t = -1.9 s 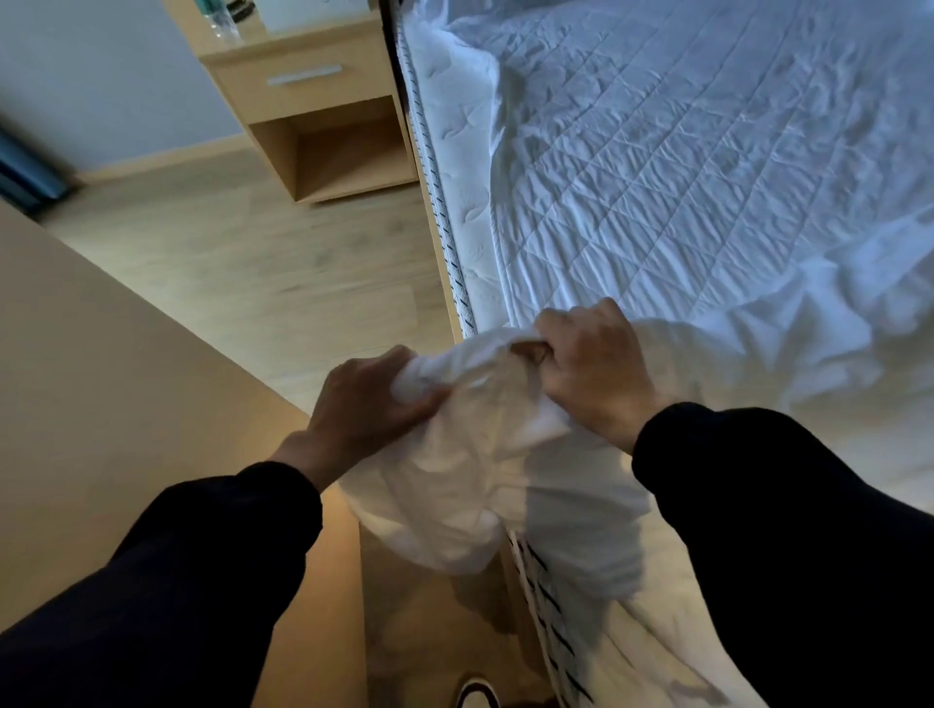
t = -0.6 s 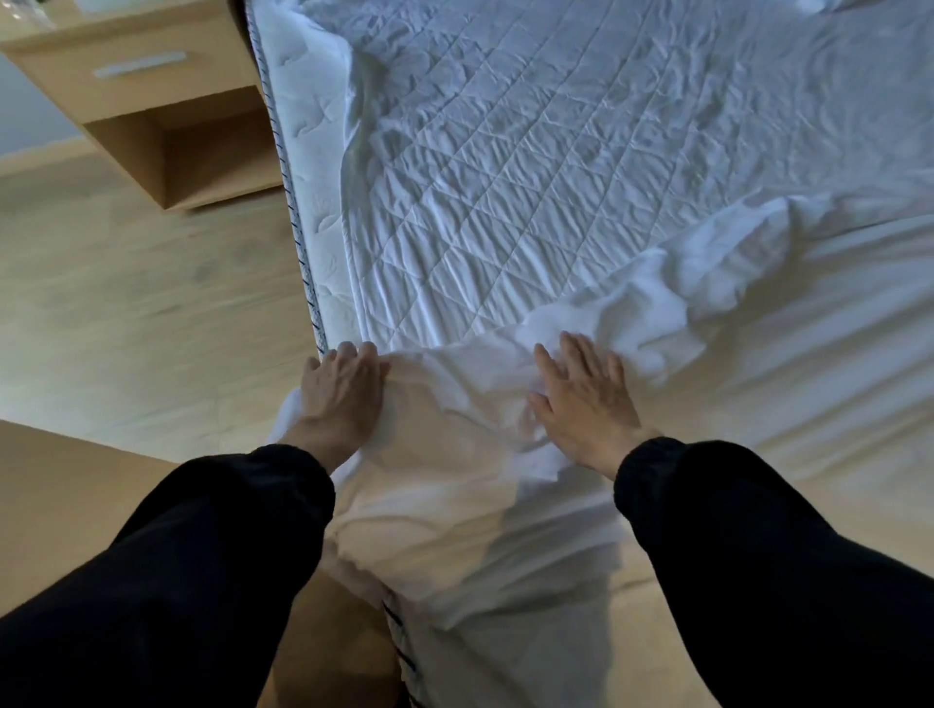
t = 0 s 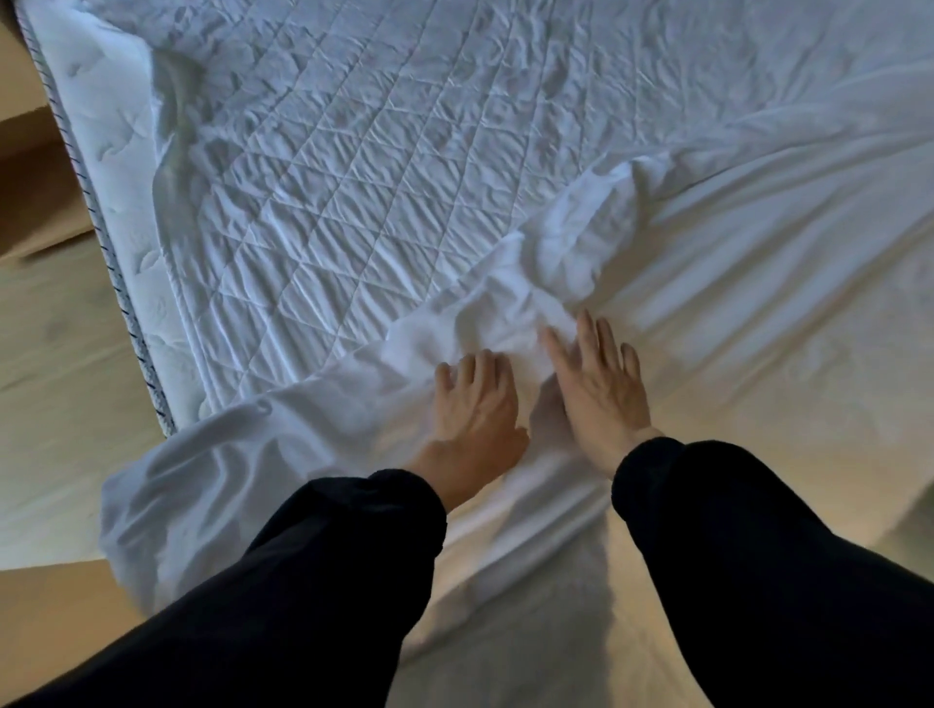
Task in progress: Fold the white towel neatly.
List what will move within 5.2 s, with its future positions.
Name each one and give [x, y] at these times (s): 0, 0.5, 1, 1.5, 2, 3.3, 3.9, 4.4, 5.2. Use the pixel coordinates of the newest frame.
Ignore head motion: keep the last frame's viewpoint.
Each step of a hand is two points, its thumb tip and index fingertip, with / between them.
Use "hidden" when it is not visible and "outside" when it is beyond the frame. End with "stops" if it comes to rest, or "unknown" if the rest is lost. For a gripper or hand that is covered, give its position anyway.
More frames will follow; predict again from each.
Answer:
large white towel: [642, 314] [646, 287] [692, 328] [734, 269] [794, 193] [790, 260] [606, 370] [617, 365] [617, 360]
left hand: [519, 421]/[497, 364] [523, 449]/[541, 456] [588, 517]/[556, 473] [753, 384]/[708, 329] [773, 285]/[735, 253] [637, 366]/[617, 333] [409, 461]/[372, 406] [413, 463]/[385, 399] [485, 399]/[521, 362]
right hand: [581, 373]/[549, 317] [636, 364]/[612, 355] [694, 458]/[659, 412] [780, 332]/[755, 286] [785, 269]/[757, 248] [731, 319]/[727, 277] [480, 479]/[488, 407] [468, 469]/[482, 405] [464, 446]/[500, 396]

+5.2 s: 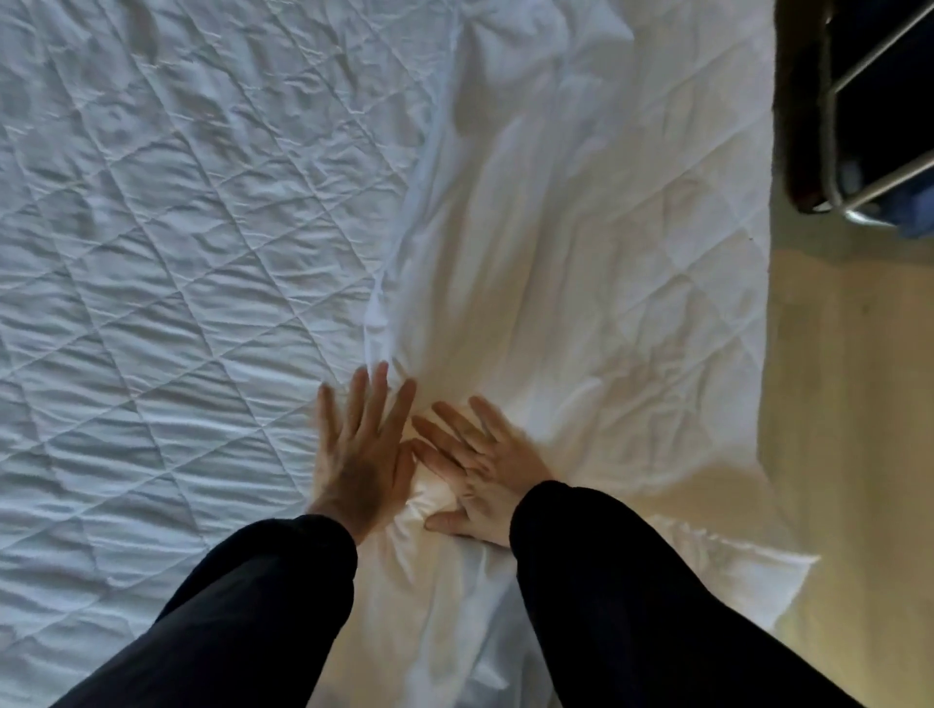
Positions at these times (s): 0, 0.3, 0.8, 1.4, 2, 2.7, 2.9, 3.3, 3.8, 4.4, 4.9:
large white towel: [482, 307] [478, 307] [473, 327] [467, 391] [415, 475] [370, 439] [352, 385] hidden [564, 92] [504, 312] [518, 394]
left hand: [405, 449]/[404, 384] [408, 440]/[401, 380] [416, 436]/[405, 373] [358, 589]/[379, 498] [315, 695]/[293, 591] [249, 546]/[234, 557] [256, 436]/[261, 429] unknown
right hand: [427, 515]/[416, 433] [423, 507]/[416, 427] [404, 493]/[428, 422] [441, 641]/[535, 629] outside outside [440, 646]/[445, 649] unknown

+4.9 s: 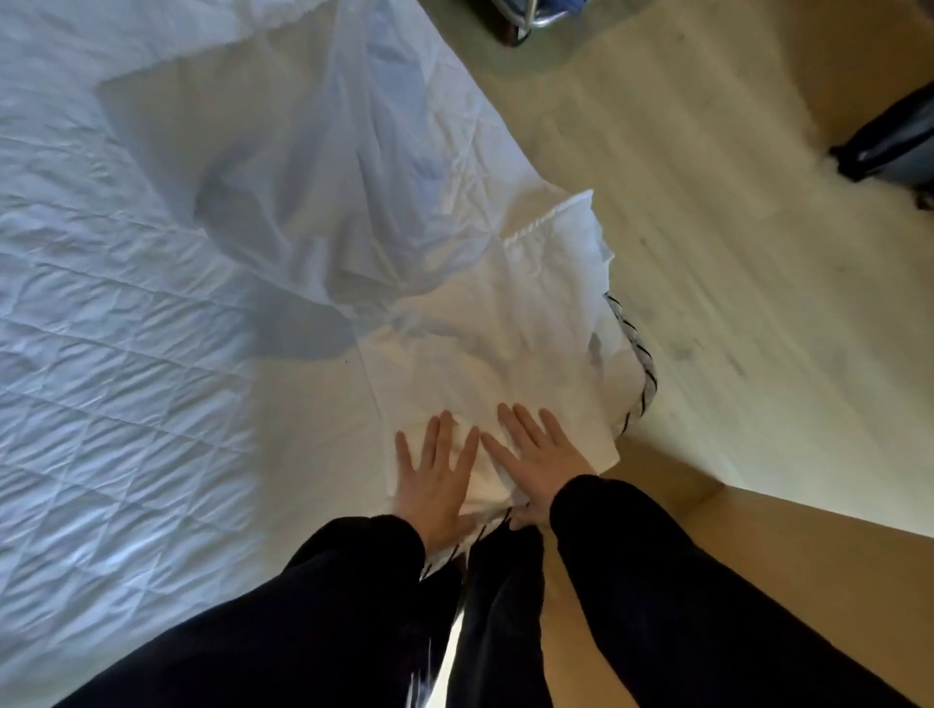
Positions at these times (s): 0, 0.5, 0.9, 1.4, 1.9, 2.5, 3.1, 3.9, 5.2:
large white towel: [365, 219] [362, 216] [260, 123] [232, 117] [221, 97] [189, 21] outside [244, 71] [242, 154]
left hand: [488, 514]/[472, 423] [437, 437]/[444, 400] [386, 407]/[384, 378] [419, 477]/[400, 435] [339, 403]/[342, 371] [227, 164]/[228, 145] [274, 122]/[241, 104] [319, 194]/[296, 168] [294, 311]/[294, 286]
right hand: [507, 510]/[482, 423] [514, 468]/[498, 384] [485, 366]/[464, 337] [480, 424]/[462, 398] [450, 362]/[422, 335] [338, 97]/[304, 91] [292, 114]/[300, 110] [361, 245]/[315, 163] [346, 303]/[336, 276]

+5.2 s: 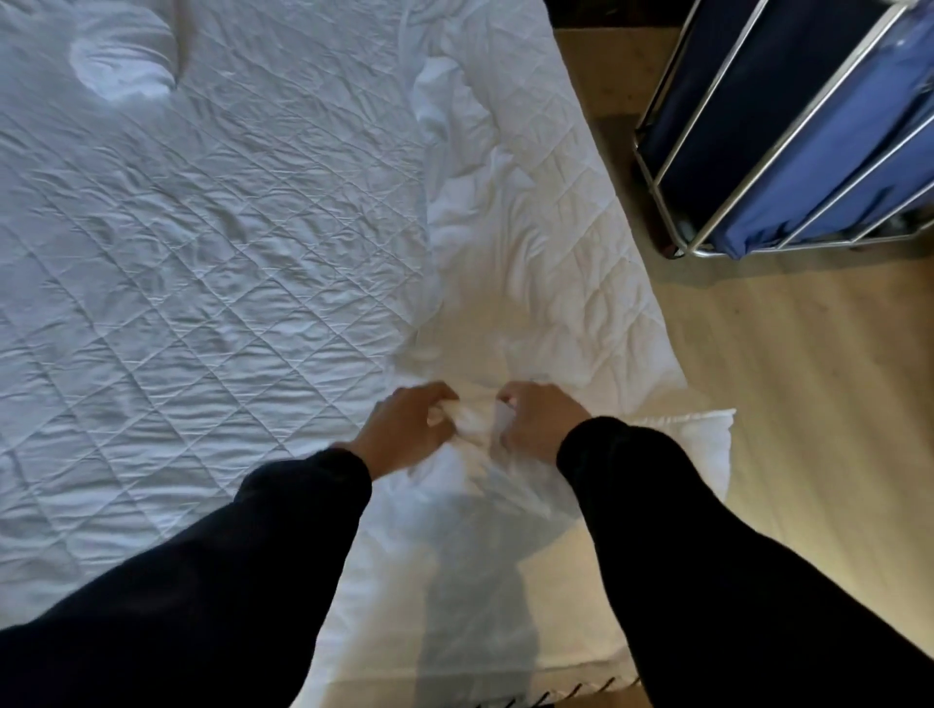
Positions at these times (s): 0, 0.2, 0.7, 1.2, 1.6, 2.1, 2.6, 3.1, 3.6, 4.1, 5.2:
large white towel: [479, 299] [474, 263] [479, 265] [478, 274] [485, 306] [490, 303] [487, 291] [482, 285] [470, 314] [450, 361] [463, 244]
left hand: [451, 423]/[457, 400] [436, 291]/[442, 286] [471, 390]/[471, 337] [450, 407]/[467, 349] [458, 477]/[468, 456] [448, 337]/[456, 313] [470, 446]/[476, 351] [454, 408]/[481, 358] [415, 501]/[454, 451] [392, 571]/[422, 555] [447, 406]/[447, 322]
right hand: [498, 439]/[496, 411] [520, 311]/[520, 279] [503, 430]/[491, 342] [519, 422]/[509, 380] [494, 483]/[499, 464] [558, 327]/[551, 300] [531, 428]/[498, 350] [529, 387]/[503, 362] [492, 486]/[478, 462] [475, 577]/[467, 554] [491, 405]/[484, 327]

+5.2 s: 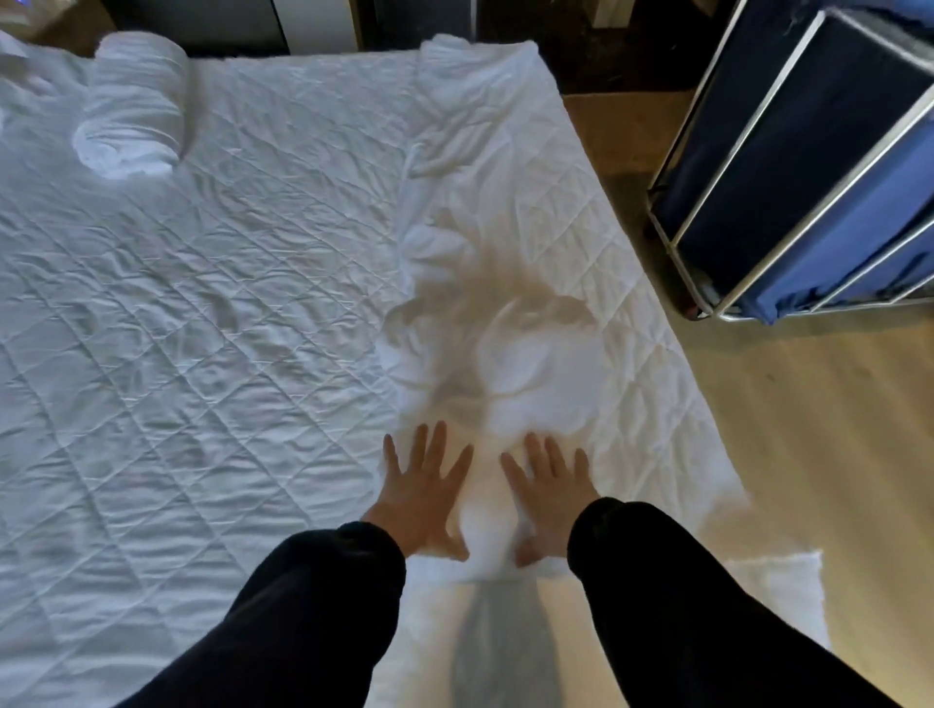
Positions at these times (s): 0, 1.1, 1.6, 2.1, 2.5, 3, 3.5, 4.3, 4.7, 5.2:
large white towel: [482, 350] [481, 386] [446, 571] [426, 421] [468, 290] [477, 314] [468, 329] [461, 357] [464, 347] [444, 374]
left hand: [465, 551]/[464, 440] [427, 564]/[461, 489] outside [386, 577]/[433, 503] [417, 276]/[420, 211] [471, 394]/[456, 354] [459, 414]/[446, 371] [432, 551]/[444, 459] [434, 515]/[451, 444] [386, 518]/[436, 462]
right hand: [519, 551]/[508, 447] [520, 542]/[506, 524] outside [500, 613]/[504, 608] [508, 304]/[507, 241] [478, 406]/[481, 369] [465, 426]/[468, 388] [475, 525]/[480, 463] [480, 490]/[475, 453] [464, 513]/[453, 481]

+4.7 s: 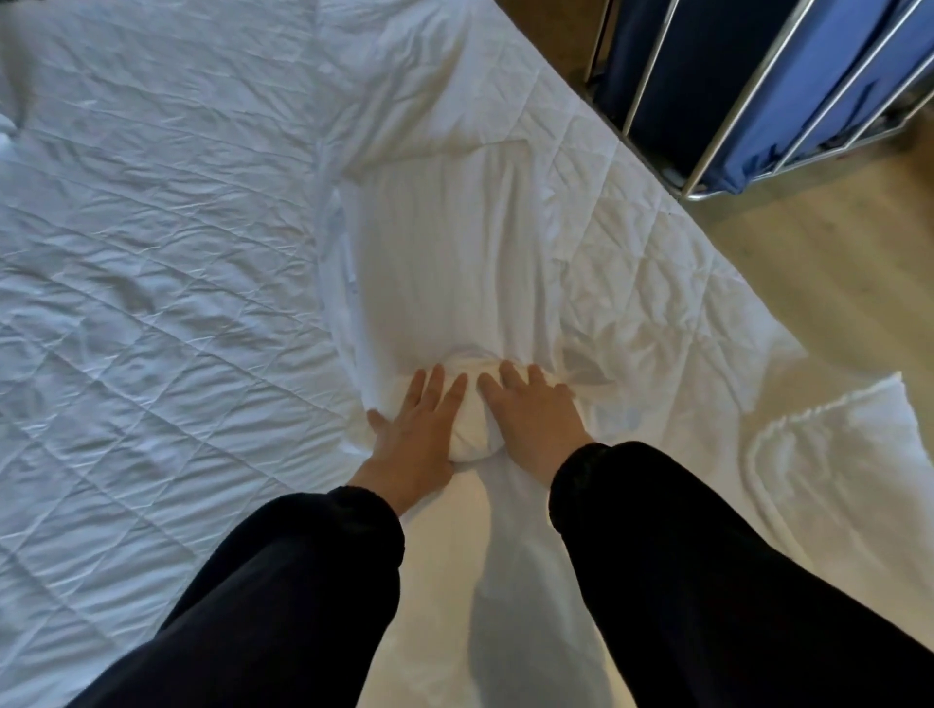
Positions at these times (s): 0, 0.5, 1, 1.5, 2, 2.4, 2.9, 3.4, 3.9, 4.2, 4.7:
large white towel: [445, 248] [431, 277] [367, 456] outside outside outside [132, 590] [291, 488] [331, 437] [347, 410] [344, 421]
left hand: [458, 456]/[457, 370] [404, 472]/[448, 391] [303, 705]/[373, 607] outside outside outside outside/[40, 510] [179, 499]/[206, 499] [261, 515]/[285, 447] [298, 487]/[312, 440] [297, 483]/[302, 431]
right hand: [507, 412]/[488, 372] [497, 438]/[474, 407] [419, 691]/[404, 631] outside outside outside [186, 643]/[200, 574] [242, 658]/[315, 510] [279, 557]/[336, 471] [311, 521]/[351, 453] [305, 527]/[344, 460]

